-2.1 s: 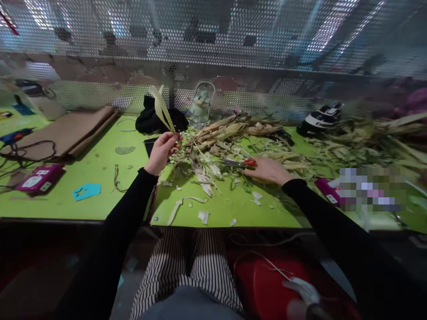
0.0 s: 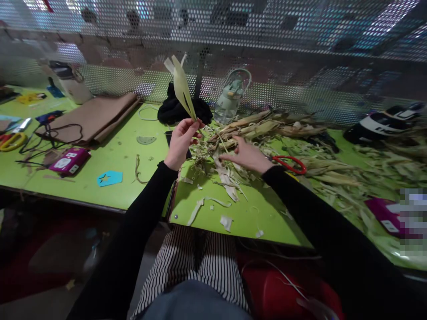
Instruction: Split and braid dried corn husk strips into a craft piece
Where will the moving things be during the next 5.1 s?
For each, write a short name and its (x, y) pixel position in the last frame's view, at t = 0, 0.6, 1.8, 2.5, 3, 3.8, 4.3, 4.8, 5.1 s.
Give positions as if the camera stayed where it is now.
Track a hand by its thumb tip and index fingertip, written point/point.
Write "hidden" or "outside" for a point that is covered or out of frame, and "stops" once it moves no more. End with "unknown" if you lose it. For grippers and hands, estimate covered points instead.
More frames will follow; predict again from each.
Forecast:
corn husk strips being braided: (187, 100) (187, 100) (228, 139) (231, 144) (237, 155) (232, 138) (238, 144) (251, 150) (233, 134)
broad pale corn husk: (226, 176) (245, 142) (261, 147) stops
left hand: (198, 122)/(199, 123) (198, 124)/(199, 125) (235, 156)/(225, 158) (234, 159)/(227, 160) (219, 161)/(219, 163) (228, 152)/(227, 151) (220, 157)/(219, 158) (237, 162)/(234, 163) (228, 152)/(224, 152)
right hand: (221, 156)/(232, 143) (235, 125)/(242, 126) (234, 150)/(235, 150) (236, 156)/(229, 162) (227, 165)/(226, 168) (231, 163)/(231, 165) (235, 163)/(231, 167) (243, 161)/(238, 165) (229, 169)/(228, 172)

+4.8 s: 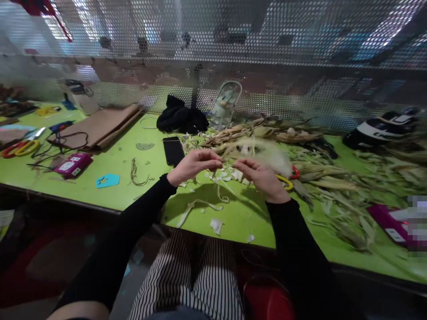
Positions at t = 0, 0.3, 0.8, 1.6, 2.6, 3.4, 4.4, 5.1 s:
corn husk strips being braided: (239, 153) (222, 138) (218, 145) (234, 197) (216, 150) (213, 148) (217, 157) (222, 153)
left hand: (225, 164)/(223, 165) (218, 156)/(216, 155) (223, 161)/(219, 160) (221, 191)/(220, 191) (224, 162)/(222, 161) (223, 161)/(223, 158) (231, 172)/(228, 168) (229, 168)/(221, 166)
right hand: (232, 163)/(229, 168) (219, 171)/(220, 175) (236, 155)/(242, 164) (227, 170)/(232, 175) (225, 166)/(233, 169) (226, 165)/(226, 164) (231, 163)/(233, 171) (224, 167)/(225, 170)

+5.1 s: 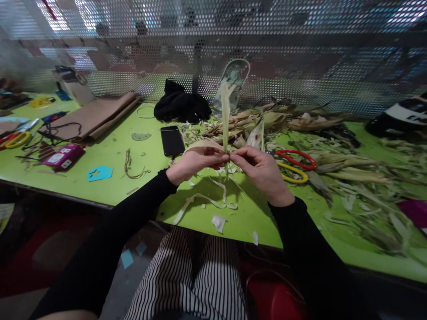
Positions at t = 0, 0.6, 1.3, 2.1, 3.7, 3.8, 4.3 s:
corn husk strips being braided: (225, 140) (233, 145) (239, 147) (235, 144) (249, 154) (249, 155) (241, 177)
left hand: (234, 157)/(224, 155) (230, 157)/(224, 157) (234, 166)/(232, 162) (236, 153)/(224, 159) (229, 147)/(224, 152) (229, 145)/(226, 149) (235, 162)/(232, 164)
right hand: (229, 156)/(229, 160) (228, 155)/(230, 162) (231, 150)/(233, 154) (228, 155)/(231, 156) (225, 163)/(229, 154) (228, 161)/(229, 159) (233, 154)/(241, 165)

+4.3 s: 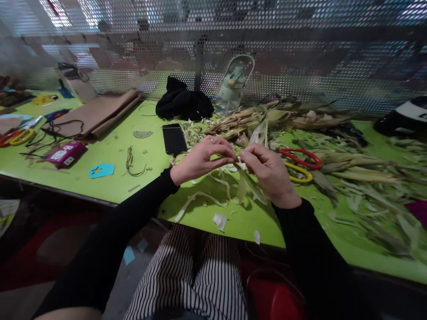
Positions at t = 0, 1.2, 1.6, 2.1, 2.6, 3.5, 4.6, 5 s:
corn husk strips being braided: (244, 176) (228, 176) (218, 168) (218, 165) (227, 162) (222, 159) stops
left hand: (238, 161)/(235, 162) (232, 149)/(232, 150) (230, 146)/(229, 150) (231, 145)/(228, 149) (235, 157)/(232, 165) (230, 153)/(226, 154) (228, 152)/(227, 152) (227, 149)/(226, 149)
right hand: (236, 153)/(244, 164) (228, 155)/(237, 152) (238, 145)/(240, 156) (230, 152)/(237, 159) (237, 151)/(238, 150) (230, 156)/(231, 151) (231, 155)/(231, 155) (231, 155)/(233, 156)

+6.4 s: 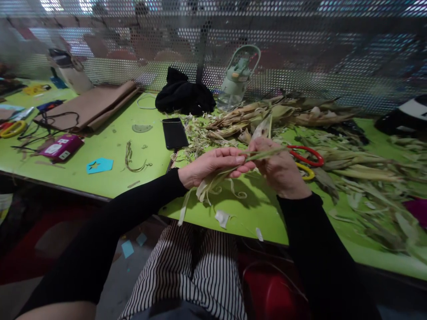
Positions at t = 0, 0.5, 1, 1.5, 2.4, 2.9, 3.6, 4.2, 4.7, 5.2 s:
corn husk strips being braided: (230, 168) (237, 180) (227, 146) (232, 154) (235, 172) (230, 175) (225, 164) (222, 171) (223, 172) (226, 172)
left hand: (244, 160)/(244, 158) (251, 179)/(246, 174) (229, 142)/(223, 141) (238, 154)/(228, 151) (237, 144)/(231, 143) (234, 154)/(231, 151) (231, 155)/(233, 154) (238, 153)/(233, 157) (236, 151)/(232, 146) (240, 157)/(234, 153)
right hand: (247, 140)/(248, 154) (270, 134)/(262, 142) (245, 144)/(242, 141) (239, 148)/(239, 152) (238, 145)/(238, 150) (230, 153)/(228, 155) (235, 149)/(236, 152) (233, 154)/(232, 150) (235, 152)/(238, 151) (237, 149)/(245, 149)

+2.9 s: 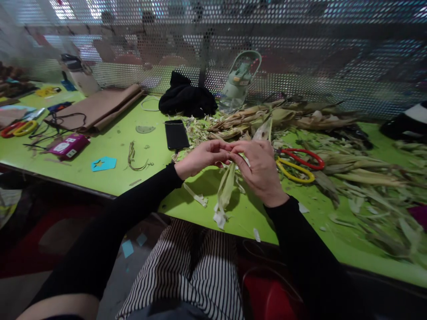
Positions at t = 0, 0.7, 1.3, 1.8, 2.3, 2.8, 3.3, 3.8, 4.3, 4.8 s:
corn husk strips being braided: (230, 176) (225, 165) (222, 172) (223, 172) (225, 172) (226, 173) (228, 173) (222, 172) (228, 176) (225, 176)
right hand: (229, 154)/(228, 156) (234, 151)/(235, 153) (233, 155)/(232, 151) (234, 153)/(238, 152) (236, 150)/(245, 150) (235, 153)/(242, 151) (237, 152)/(243, 150) (235, 154)/(235, 153) (236, 153)/(239, 152) (236, 154)/(248, 150)

